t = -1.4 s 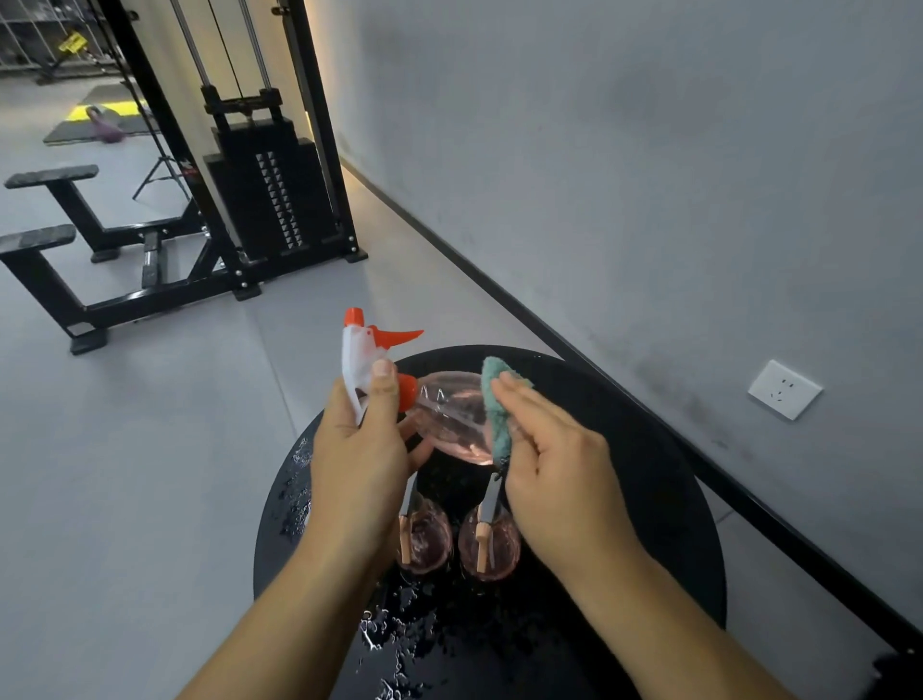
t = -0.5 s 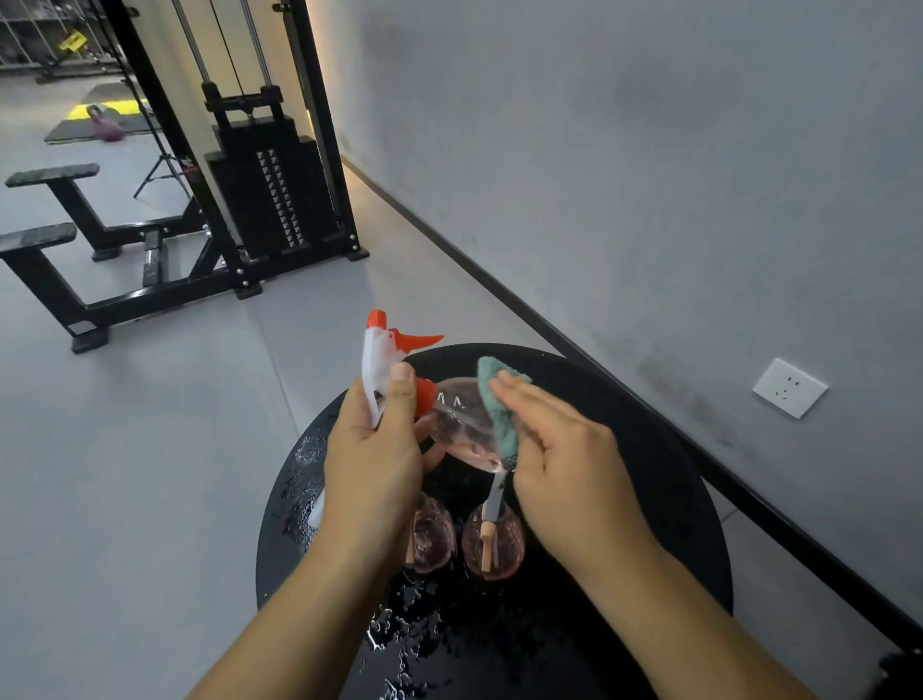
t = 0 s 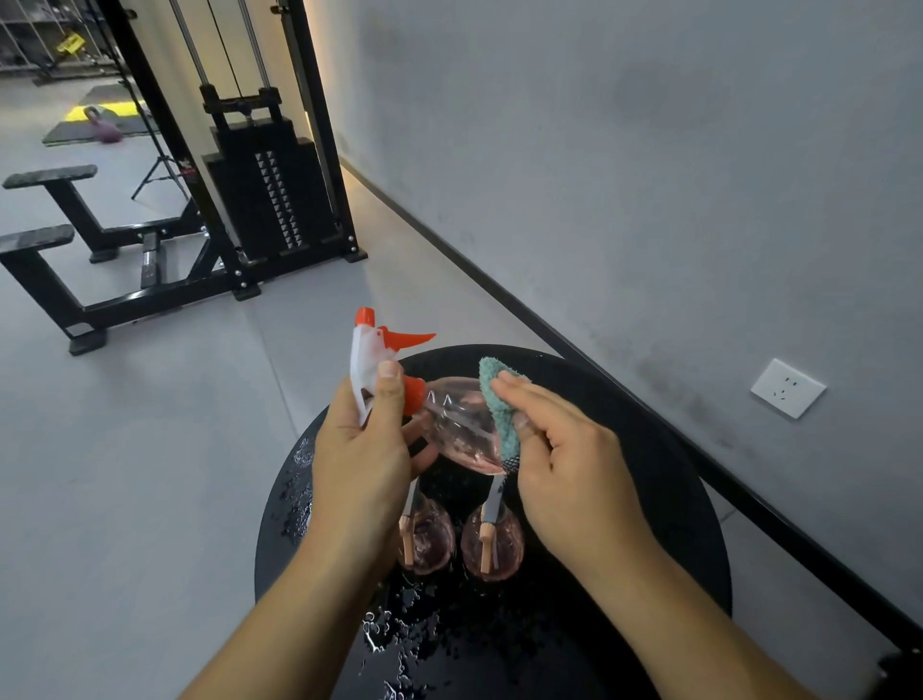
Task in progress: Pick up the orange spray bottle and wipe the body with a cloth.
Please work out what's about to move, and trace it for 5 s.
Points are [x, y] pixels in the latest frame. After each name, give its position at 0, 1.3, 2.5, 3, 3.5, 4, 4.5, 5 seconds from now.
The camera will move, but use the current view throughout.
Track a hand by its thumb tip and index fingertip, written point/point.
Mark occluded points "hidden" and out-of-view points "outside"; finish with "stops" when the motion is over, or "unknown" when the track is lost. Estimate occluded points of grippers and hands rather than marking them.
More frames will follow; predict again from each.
clear pink spray bottle with orange trigger: [444, 410] [448, 437] [446, 422] [445, 421] [448, 415] [455, 430] [455, 418] [452, 416]
small teal cloth: [498, 397] [473, 417] [495, 412] [493, 411] [509, 405] [478, 415] [507, 403] [508, 404]
left hand: [391, 362]/[411, 366] [428, 398]/[435, 396] [412, 387]/[423, 388] [411, 389]/[424, 390] [412, 383]/[424, 383] [430, 396]/[441, 396] [429, 404]/[428, 401] [411, 382]/[437, 398]
right hand: [527, 420]/[498, 372] [502, 460]/[467, 396] [519, 444]/[493, 385] [521, 440]/[497, 383] [533, 429]/[511, 376] [509, 451]/[473, 398] [538, 425]/[511, 380] [539, 426]/[515, 381]

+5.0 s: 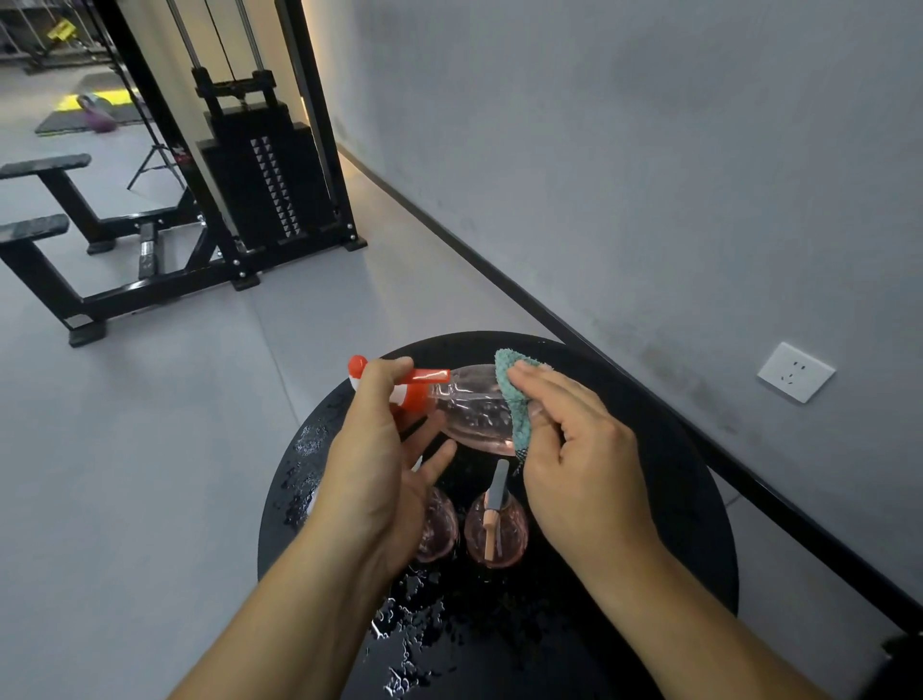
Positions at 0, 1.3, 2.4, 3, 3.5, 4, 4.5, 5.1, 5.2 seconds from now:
clear pink spray bottle with orange trigger: [454, 401] [486, 398] [483, 398] [473, 387] [474, 392] [475, 397] [455, 396] [445, 404] [452, 414]
small teal cloth: [512, 388] [512, 383] [506, 382] [530, 373] [524, 378] [504, 384] [514, 383] [490, 390] [477, 399]
left hand: [411, 366]/[438, 383] [448, 372]/[452, 374] [446, 372]/[450, 376] [421, 358]/[438, 375] [425, 368]/[441, 379] [431, 369]/[443, 380] [405, 383]/[432, 385] [390, 382]/[420, 384] [407, 389]/[434, 393]
right hand: [543, 411]/[519, 364] [535, 418]/[510, 353] [529, 414]/[506, 356] [558, 396]/[537, 346] [549, 401]/[525, 352] [536, 407]/[509, 359] [541, 406]/[521, 361] [514, 429]/[490, 376] [505, 444]/[472, 391]

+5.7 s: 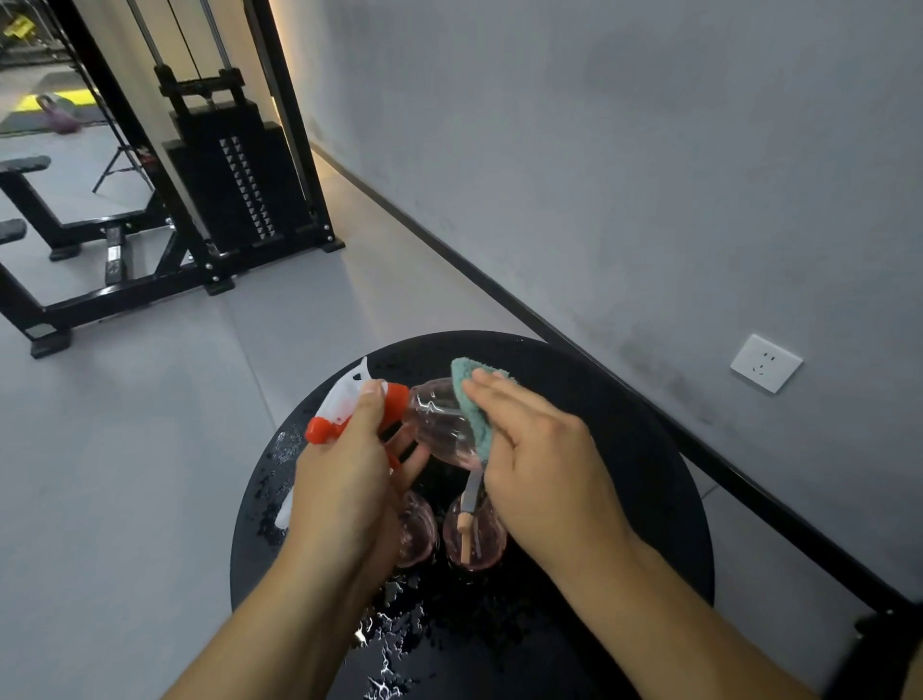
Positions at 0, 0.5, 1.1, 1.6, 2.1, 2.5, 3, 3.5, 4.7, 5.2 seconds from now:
clear pink spray bottle with orange trigger: [431, 413] [424, 408] [418, 398] [423, 406] [415, 407] [426, 412] [450, 437] [417, 428] [381, 427] [376, 429]
small teal cloth: [470, 395] [473, 392] [493, 383] [468, 390] [473, 399] [488, 401] [509, 369] [472, 398] [449, 401] [444, 414]
left hand: [378, 382]/[401, 383] [363, 380]/[388, 380] [350, 372]/[372, 371] [360, 375]/[383, 374] [352, 374]/[373, 371] [367, 376]/[388, 376] [392, 390]/[417, 399] [358, 386]/[379, 390] [340, 361]/[330, 380] [334, 379]/[335, 390]
right hand: [499, 423]/[470, 365] [497, 426]/[470, 365] [519, 404]/[500, 350] [499, 420]/[470, 364] [492, 423]/[472, 360] [509, 410]/[487, 381] [528, 397]/[512, 365] [488, 429]/[467, 383] [458, 446]/[448, 396] [455, 458]/[442, 408]

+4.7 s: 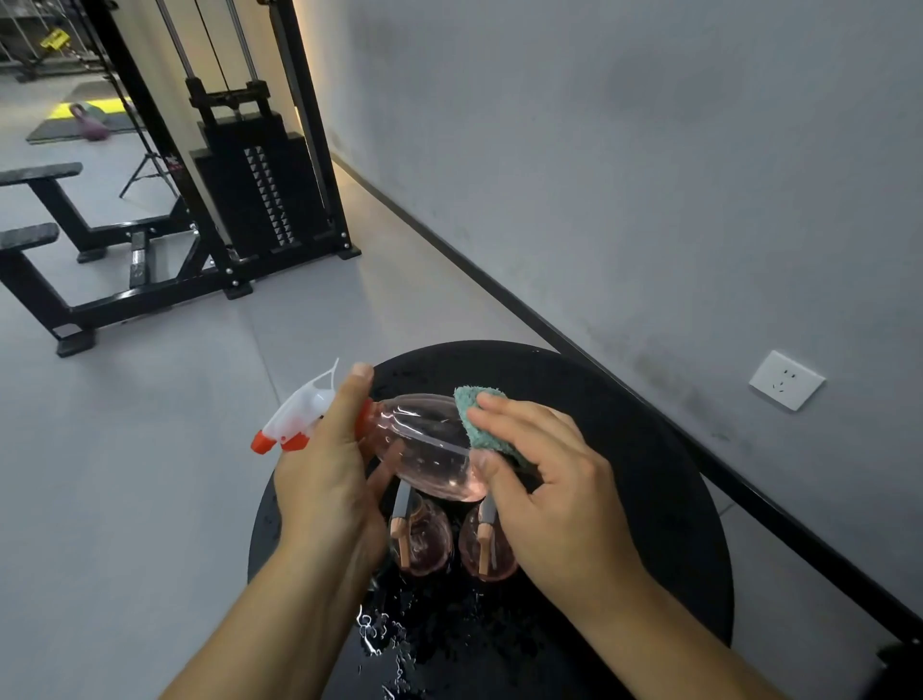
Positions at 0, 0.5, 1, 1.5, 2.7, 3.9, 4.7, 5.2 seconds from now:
clear pink spray bottle with orange trigger: [407, 436] [402, 438] [415, 431] [433, 416] [451, 430] [444, 411] [440, 424] [439, 424]
small teal cloth: [476, 413] [470, 426] [484, 416] [502, 390] [483, 395] [504, 386] [478, 396] [487, 390]
left hand: [369, 371]/[358, 388] [363, 387]/[363, 398] [374, 390]/[375, 397] [402, 389]/[410, 402] [424, 404]/[432, 419] [393, 389]/[412, 409] [394, 389]/[417, 402] [392, 389]/[408, 401]
right hand: [483, 458]/[475, 408] [481, 469]/[470, 420] [489, 463]/[484, 413] [509, 439]/[497, 392] [509, 449]/[475, 402] [520, 435]/[500, 380] [502, 444]/[477, 393] [508, 431]/[488, 381]

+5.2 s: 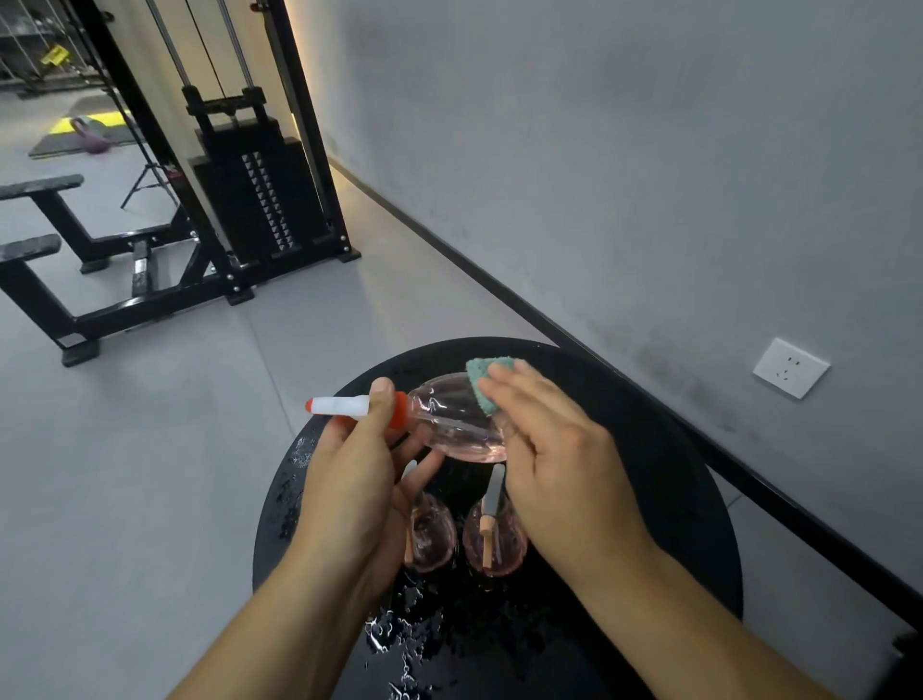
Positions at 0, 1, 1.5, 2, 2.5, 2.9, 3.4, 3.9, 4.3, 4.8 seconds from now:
clear pink spray bottle with orange trigger: [437, 414] [434, 416] [424, 411] [422, 408] [428, 406] [436, 413] [436, 409] [420, 405] [424, 413] [431, 415]
small teal cloth: [485, 378] [463, 386] [484, 381] [479, 382] [485, 383] [464, 384] [466, 381] [481, 375] [464, 383] [457, 387]
left hand: [388, 380]/[405, 392] [379, 376]/[403, 388] [368, 382]/[388, 388] [367, 392]/[386, 393] [372, 386]/[395, 388] [390, 387]/[414, 387] [384, 384]/[402, 377] [363, 381]/[385, 388] [367, 382]/[392, 390] [375, 382]/[401, 391]
right hand: [507, 419]/[485, 370] [489, 434]/[462, 384] [502, 420]/[483, 373] [499, 421]/[480, 374] [505, 428]/[481, 378] [486, 439]/[457, 386] [494, 427]/[466, 377] [500, 416]/[479, 367] [488, 423]/[464, 376] [492, 432]/[458, 384]

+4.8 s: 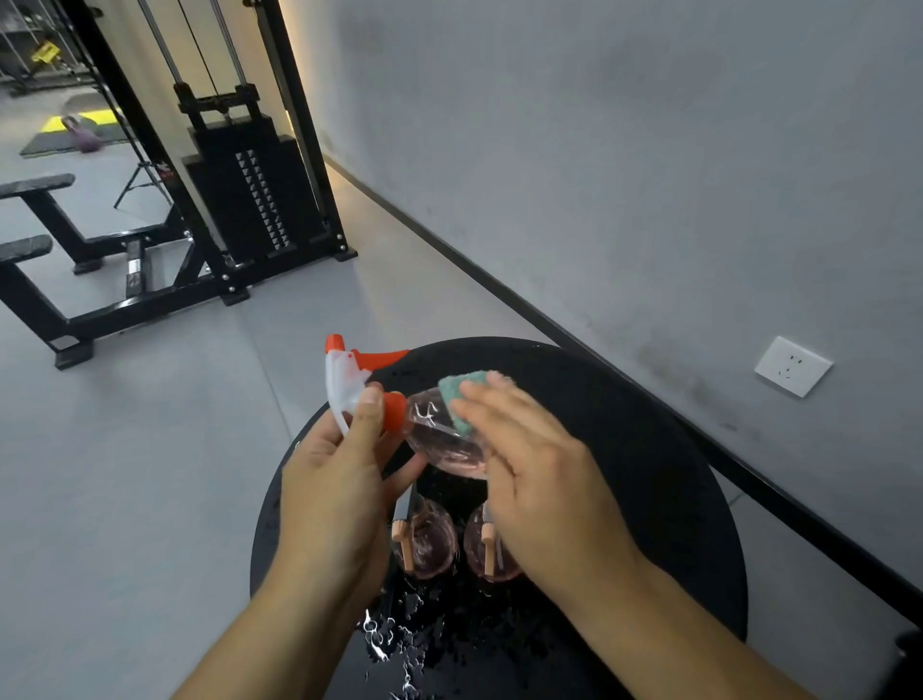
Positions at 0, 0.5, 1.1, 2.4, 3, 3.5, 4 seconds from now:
clear pink spray bottle with orange trigger: [431, 423] [426, 424] [421, 427] [366, 424] [393, 445] [400, 453] [421, 449]
small teal cloth: [457, 394] [454, 396] [464, 403] [466, 402] [471, 400] [479, 390] [492, 381]
left hand: [373, 390]/[400, 398] [369, 387]/[394, 395] [363, 389]/[387, 398] [325, 358]/[343, 356] [398, 391]/[412, 410] [410, 416]/[432, 437] [418, 424]/[446, 437]
right hand: [494, 439]/[459, 390] [484, 443]/[454, 392] [496, 437]/[469, 380] [491, 435]/[470, 393] [502, 434]/[482, 384] [509, 423]/[491, 377] [516, 411]/[502, 369]

